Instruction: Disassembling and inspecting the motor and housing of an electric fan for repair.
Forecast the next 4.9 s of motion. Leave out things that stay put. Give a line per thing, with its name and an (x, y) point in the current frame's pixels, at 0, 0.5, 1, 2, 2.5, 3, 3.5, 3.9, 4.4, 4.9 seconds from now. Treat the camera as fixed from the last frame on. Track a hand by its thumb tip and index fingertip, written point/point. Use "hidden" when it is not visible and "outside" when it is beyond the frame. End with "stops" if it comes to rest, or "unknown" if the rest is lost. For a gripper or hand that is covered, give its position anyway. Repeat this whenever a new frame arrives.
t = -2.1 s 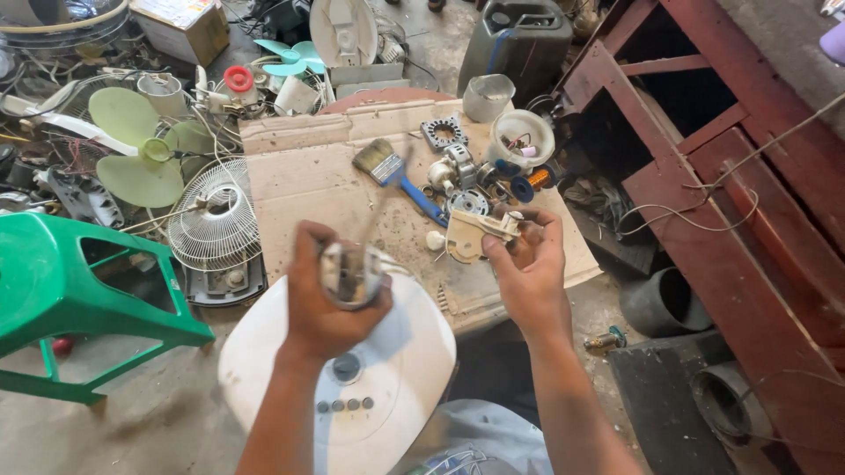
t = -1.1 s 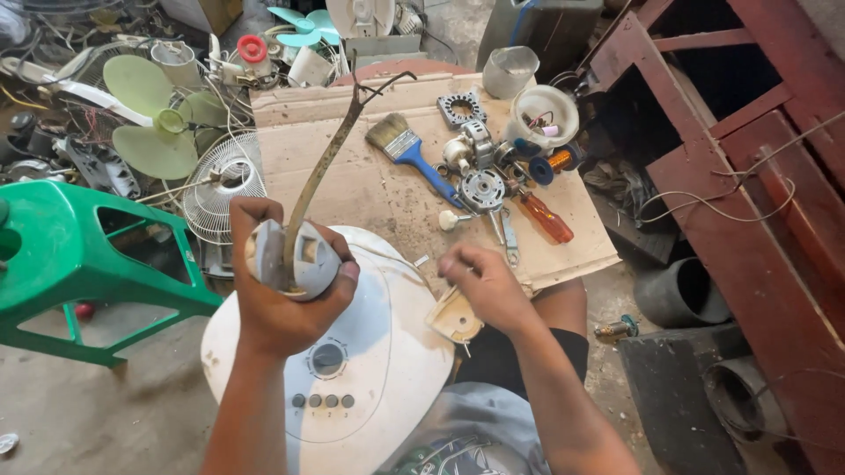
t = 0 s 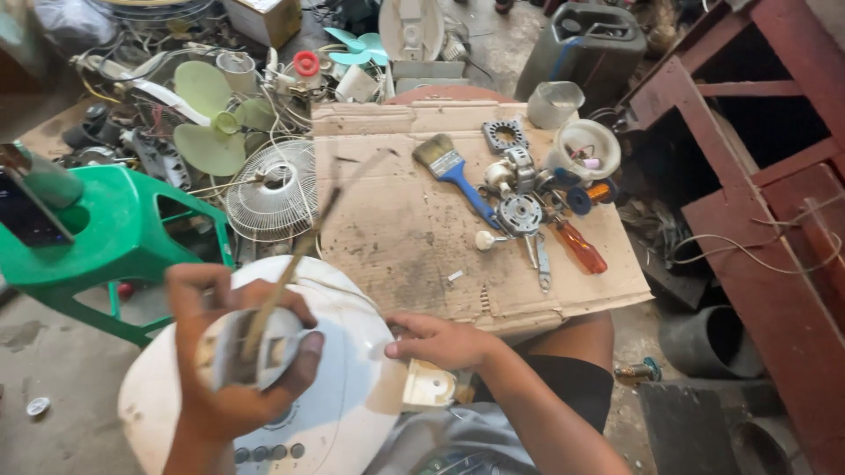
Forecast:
white fan base with neck and cable: (264, 376) (245, 393) (139, 440) (440, 286) (448, 281) (448, 284) (433, 279) stops
beige plastic fan neck joint: (432, 385) (392, 393) (325, 400) (523, 222) (537, 195) (545, 178) (620, 203) (655, 239) (673, 220) (643, 241)
left hand: (316, 339)/(268, 309) (300, 364)/(221, 331) (239, 444)/(96, 438) (468, 242)/(397, 236) (433, 181)/(385, 186) (428, 167)/(388, 186) (518, 238)/(473, 268) (555, 286)/(534, 320) (600, 270)/(595, 296) (595, 272)/(594, 294)
right hand: (390, 348)/(370, 328) (362, 358)/(384, 371) (299, 364)/(294, 367) (549, 218)/(536, 201) (559, 214)/(557, 173) (599, 182)/(549, 162) (585, 243)/(694, 192) (615, 279)/(756, 248) (698, 252)/(695, 224) (676, 272)/(654, 230)

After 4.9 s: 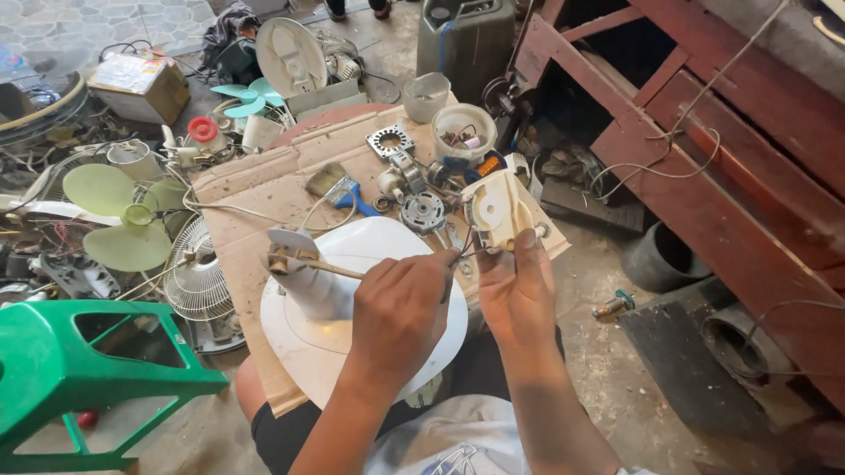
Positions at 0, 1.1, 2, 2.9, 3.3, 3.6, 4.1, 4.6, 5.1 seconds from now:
beige plastic fan neck joint: (502, 211) (489, 216) (446, 202) (447, 164) (481, 184) (501, 195) (479, 185) stops
left hand: (449, 262)/(447, 284) (471, 274)/(443, 302) (427, 249)/(396, 267) (386, 201)/(370, 218) (393, 238)/(411, 253) (438, 261)/(404, 290) (443, 246)/(418, 273) (440, 237)/(421, 260) (440, 237)/(422, 261)
right hand: (534, 230)/(510, 197) (516, 240)/(490, 212) (462, 217)/(467, 204) (439, 193)/(414, 213) (504, 204)/(508, 177) (510, 213)/(533, 181) (513, 189)/(490, 171) (520, 191)/(504, 180) (519, 195)/(503, 188)

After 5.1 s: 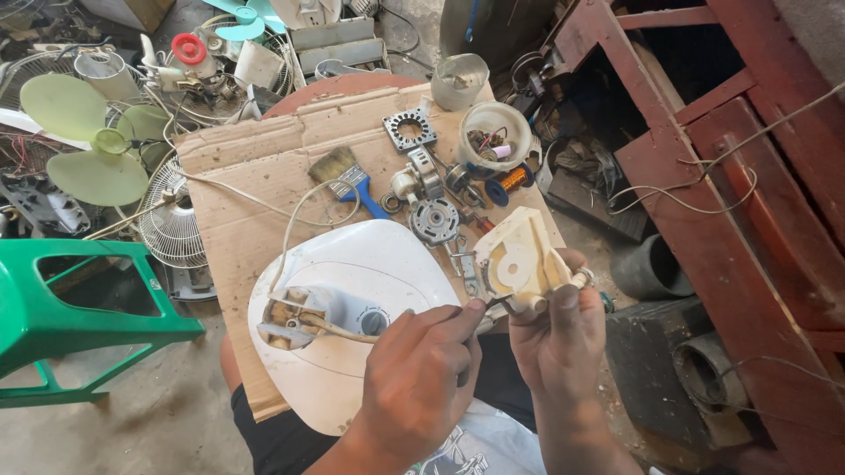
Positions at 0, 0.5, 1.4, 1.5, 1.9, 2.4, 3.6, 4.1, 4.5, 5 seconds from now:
beige plastic fan neck joint: (524, 261) (484, 285) (400, 307) (376, 310) hidden hidden hidden hidden hidden hidden
left hand: (475, 330)/(455, 365) (460, 342)/(427, 360) (404, 361)/(313, 411) (406, 359)/(302, 388) (443, 328)/(428, 324) (428, 299)/(421, 336) (430, 284)/(420, 321) (407, 281)/(424, 314) (407, 277)/(423, 313) (440, 276)/(423, 301)
right hand: (566, 287)/(544, 258) (515, 328)/(522, 283) (400, 351)/(450, 250) (391, 354)/(433, 254) (405, 361)/(415, 337) (444, 258)/(441, 256) (477, 279)/(488, 227) (474, 246)/(475, 236) (539, 195)/(530, 192) (465, 237)/(462, 200)

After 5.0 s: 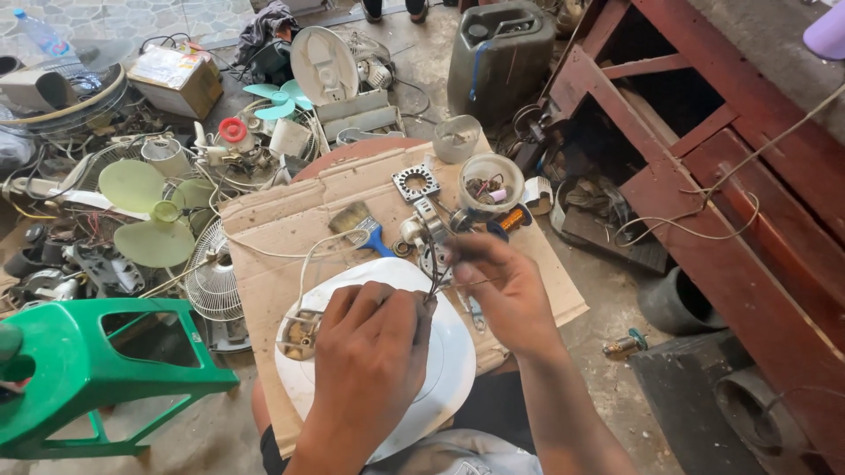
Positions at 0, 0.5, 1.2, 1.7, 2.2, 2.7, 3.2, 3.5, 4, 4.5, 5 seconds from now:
left hand: (425, 300)/(411, 321) (398, 310)/(410, 329) (401, 307)/(410, 335) (417, 316)/(413, 338) (405, 303)/(408, 337) (398, 314)/(411, 337) (421, 310)/(414, 337) (429, 303)/(416, 328) (434, 301)/(415, 321) (429, 302)/(416, 314) (418, 314)/(385, 334)
right hand: (454, 270)/(451, 239) (450, 266)/(449, 259) (495, 221)/(485, 236) (441, 292)/(438, 289) (444, 270)/(440, 269) (476, 236)/(468, 238) (476, 272)/(446, 253) (458, 261)/(460, 260) (457, 307)/(455, 265) (523, 224)/(516, 230) (410, 390)/(407, 299)

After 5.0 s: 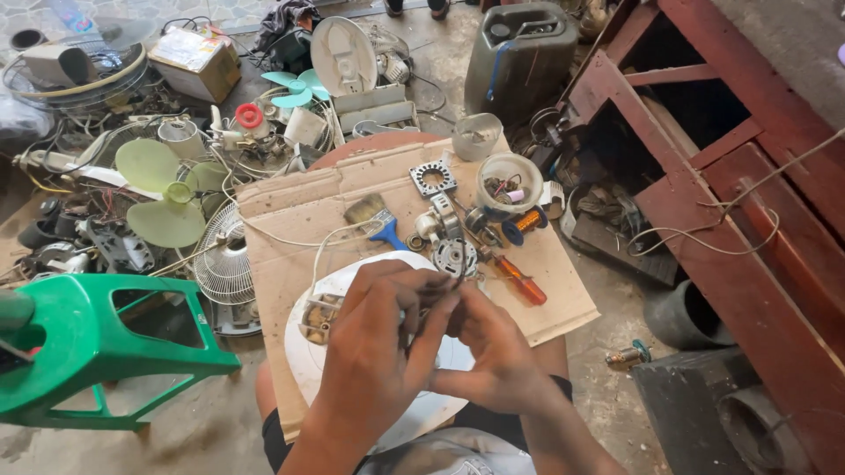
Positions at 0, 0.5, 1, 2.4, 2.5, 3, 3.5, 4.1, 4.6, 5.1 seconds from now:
white fan base with neck and cable: (357, 336) (357, 336) (357, 336) (334, 326) (333, 327) (339, 327) (316, 324) (320, 334) (309, 330) (321, 332)
beige plastic fan neck joint: hidden (383, 298) (355, 313) (332, 341) (332, 339) (333, 336) (316, 332) (324, 340) (314, 336) (316, 335)
left hand: (443, 303)/(410, 321) (290, 332)/(257, 325) (337, 359)/(276, 324) (363, 345)/(314, 332) (364, 345)/(316, 330) (383, 344)/(325, 318) (356, 371)/(302, 316) (374, 351)/(311, 326) (346, 349)/(303, 319) (351, 341)/(325, 333)
right hand: (427, 380)/(427, 289) (411, 326)/(409, 272) (376, 342)/(383, 287) (311, 361)/(317, 318) (307, 353)/(322, 315) (304, 329)/(317, 329) (292, 356)/(309, 334) (278, 356)/(271, 304) (279, 350)/(276, 313) (289, 346)/(270, 296)

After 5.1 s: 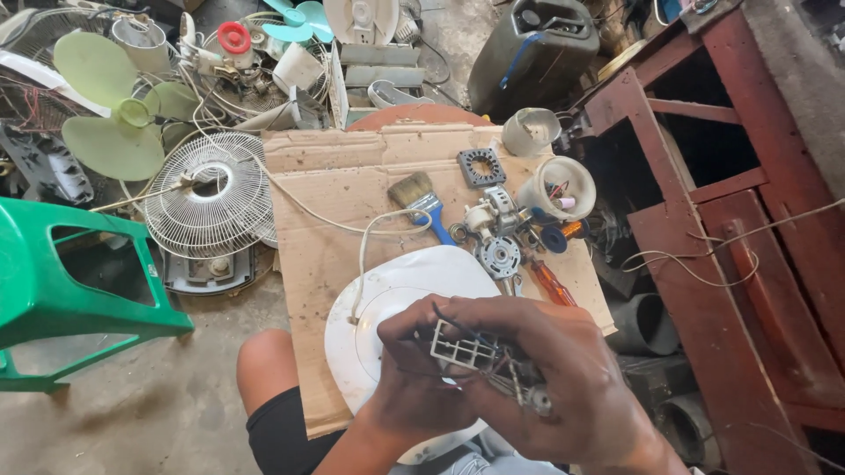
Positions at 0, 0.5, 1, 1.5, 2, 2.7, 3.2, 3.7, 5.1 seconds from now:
white fan base with neck and cable: (412, 332) (412, 335) (418, 353) (424, 351) (430, 357) (488, 349) (446, 353) (446, 340) (469, 353)
beige plastic fan neck joint: (471, 354) (483, 353) (477, 350) (488, 349) (490, 347) (447, 334) (345, 293) (325, 302) (481, 264)
white knob with metal bolt: hidden hidden hidden hidden hidden hidden (516, 307) hidden (534, 255)
left hand: (484, 357)/(454, 345) (488, 352)/(441, 329) (471, 334)/(452, 331) (483, 336)/(436, 338) (463, 332)/(460, 321) (468, 363)/(394, 367) (326, 305)/(349, 243) (383, 330)/(301, 274) (439, 274)/(435, 238)
right hand: (465, 371)/(452, 309) (476, 374)/(486, 338) (476, 376)/(475, 314) (478, 374)/(485, 315) (484, 380)/(505, 306) (619, 292)/(612, 268) (572, 289)/(570, 276) (499, 305)/(484, 285) (510, 264)/(537, 245)

